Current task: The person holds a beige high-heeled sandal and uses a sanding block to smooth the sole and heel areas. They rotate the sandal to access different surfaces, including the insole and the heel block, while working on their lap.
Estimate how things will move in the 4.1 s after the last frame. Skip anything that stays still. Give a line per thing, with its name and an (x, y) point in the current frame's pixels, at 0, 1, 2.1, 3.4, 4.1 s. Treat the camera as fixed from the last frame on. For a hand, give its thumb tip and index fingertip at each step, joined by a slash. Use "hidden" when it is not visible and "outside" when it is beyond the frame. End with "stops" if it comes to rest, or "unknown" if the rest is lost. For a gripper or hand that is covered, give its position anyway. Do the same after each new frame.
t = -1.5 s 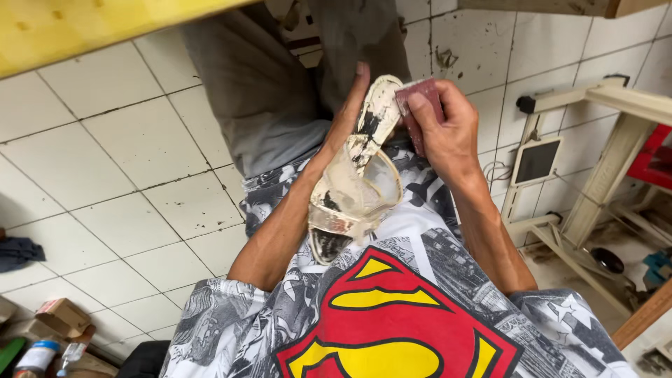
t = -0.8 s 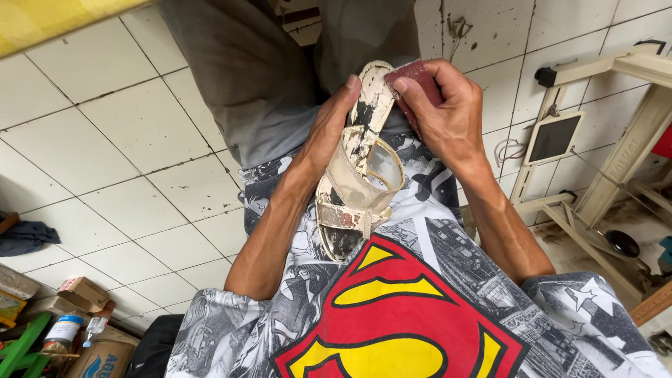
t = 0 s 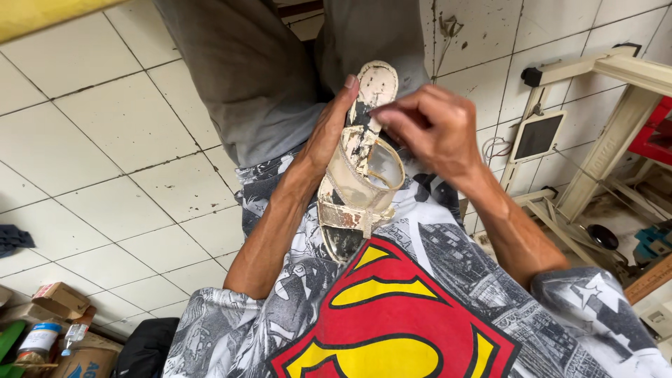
beige high-heeled sandal: (359, 166) (355, 167) (345, 165) (241, 184) outside
maroon folded sandpaper: (397, 118) (405, 108) (411, 70) (354, 107) (217, 167)
left hand: (357, 89)/(367, 82) (352, 84)/(376, 83) (352, 83)/(384, 105) (182, 187)/(200, 225) (140, 326)/outside
right hand: (379, 118)/(392, 118) (378, 117)/(384, 110) (390, 90)/(397, 81) (332, 94)/(334, 107) (171, 150)/(193, 144)

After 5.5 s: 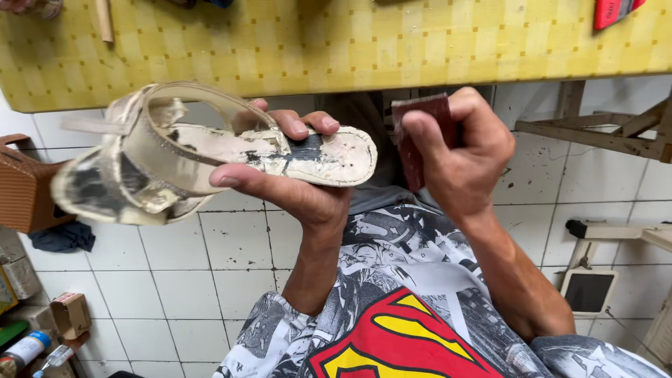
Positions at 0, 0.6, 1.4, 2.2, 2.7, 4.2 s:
beige high-heeled sandal: (215, 155) (226, 147) (263, 114) (269, 109) (268, 112) (468, 105)
maroon folded sandpaper: (420, 134) (426, 133) (430, 124) (426, 127) (435, 156) (505, 153)
left hand: (221, 188)/(266, 112) (216, 187)/(275, 111) (235, 148)/(308, 101) (241, 141)/(319, 103) (246, 147)/(337, 109) (464, 136)/(474, 132)
right hand: (404, 129)/(432, 145) (408, 143)/(437, 144) (401, 158)/(433, 140) (399, 166)/(420, 154) (412, 182)/(428, 161) (472, 164)/(502, 173)

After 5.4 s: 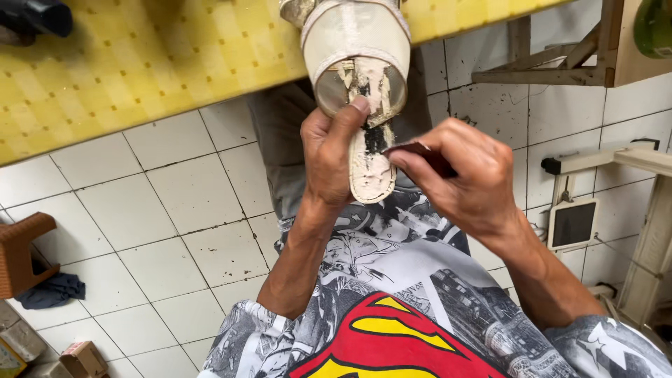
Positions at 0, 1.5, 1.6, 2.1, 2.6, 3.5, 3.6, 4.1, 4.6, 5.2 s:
beige high-heeled sandal: (364, 73) (374, 65) (370, 62) (372, 51) (374, 48) (373, 47) (373, 42) (267, 139) (347, 179) (350, 159)
maroon folded sandpaper: (422, 158) (460, 162) (455, 172) (464, 165) (468, 166) (475, 158) (466, 160) (520, 136) (454, 170) (403, 145)
left hand: (361, 107)/(374, 101) (367, 88)/(382, 107) (365, 87)/(384, 103) (367, 81)/(388, 93) (367, 80)/(385, 89) (369, 77)/(391, 78) (372, 75)/(390, 72) (347, 173)/(369, 153) (337, 170)/(380, 172) (330, 142)/(385, 145)
right hand: (390, 153)/(414, 151) (428, 162)/(444, 168) (426, 168)/(443, 173) (435, 160)/(446, 159) (441, 161)/(453, 163) (456, 151)/(461, 152) (448, 157)/(453, 157) (546, 116)/(534, 120) (472, 148)/(468, 131) (385, 172)/(379, 156)

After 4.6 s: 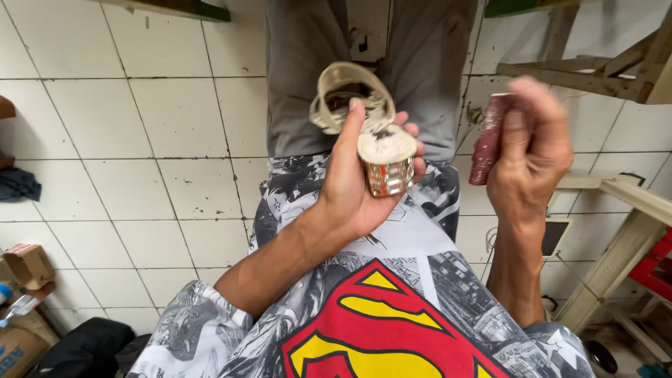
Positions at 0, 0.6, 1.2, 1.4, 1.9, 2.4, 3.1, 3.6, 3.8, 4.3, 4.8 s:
beige high-heeled sandal: (365, 124) (376, 100) (415, 83) (419, 82) (342, 71) (381, 101) (383, 105) (381, 106) (380, 108) (378, 108) (381, 103)
maroon folded sandpaper: (491, 136) (447, 91) (511, 57) (500, 57) (532, 99) (416, 155) (406, 152) (413, 147) (412, 147) (407, 141) (417, 126)
left hand: (357, 110)/(403, 125) (360, 74)/(420, 93) (416, 58)/(458, 84) (424, 58)/(457, 79) (363, 103)/(385, 81) (366, 98)/(400, 109) (369, 107)/(396, 111) (365, 105)/(397, 111) (361, 106)/(393, 111) (358, 106)/(393, 108) (359, 108)/(387, 110)
right hand: (520, 115)/(523, 92) (417, 118)/(415, 98) (478, 82)/(475, 70) (470, 79)/(472, 78) (507, 100)/(550, 62) (399, 147)/(405, 148) (382, 149)/(389, 142) (385, 147)/(394, 142) (388, 140)/(394, 135) (386, 131)/(393, 127) (393, 121)/(398, 120)

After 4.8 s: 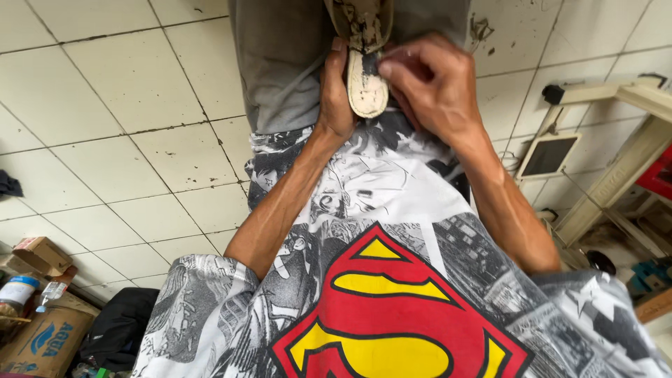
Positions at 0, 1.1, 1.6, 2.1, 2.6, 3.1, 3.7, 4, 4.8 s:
maroon folded sandpaper: (414, 71) (391, 48) hidden hidden hidden hidden hidden hidden (382, 108)
left hand: (337, 53)/(373, 51) (341, 67)/(355, 82) (340, 65)/(354, 80) (342, 64)/(354, 79) (340, 64)/(354, 78) (342, 66)/(355, 81) (338, 66)/(352, 79) stops
right hand: (382, 69)/(389, 66) (354, 52)/(361, 52) (353, 69)/(356, 65) (354, 75)/(357, 76) (353, 72)/(357, 73) (367, 61)/(375, 60) (345, 85)/(350, 78) (353, 95)/(356, 98) (359, 108)/(366, 111)

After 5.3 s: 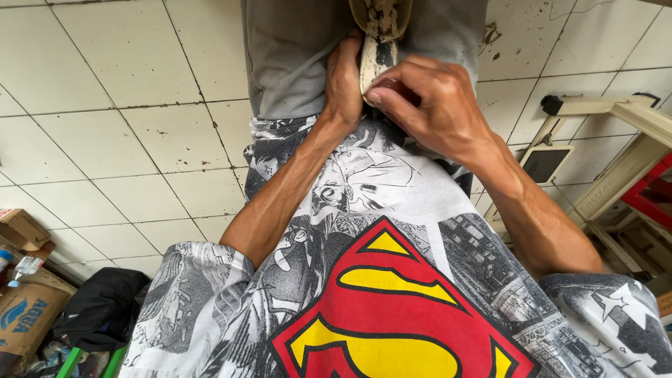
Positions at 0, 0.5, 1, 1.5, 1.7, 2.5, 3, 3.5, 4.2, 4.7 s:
maroon folded sandpaper: (401, 96) (402, 97) (399, 84) (418, 89) (411, 89) (409, 85) (427, 22) hidden hidden hidden
left hand: (351, 48)/(368, 65) (351, 47)/(367, 65) (353, 47)/(365, 65) (359, 46)/(384, 57) (357, 44)/(395, 40) (355, 43)/(383, 46) (356, 44)/(392, 48) (361, 48)/(370, 69) (364, 48)/(372, 70) (367, 50)/(367, 71)
right hand: (370, 97)/(378, 93) (371, 101)/(376, 96) (370, 94)/(376, 90) (385, 99)/(389, 92) (384, 95)/(387, 87) (376, 89)/(382, 79) (425, 19)/(418, 23) (399, 78)/(406, 73) (398, 62)/(403, 60) (399, 75)/(402, 75)

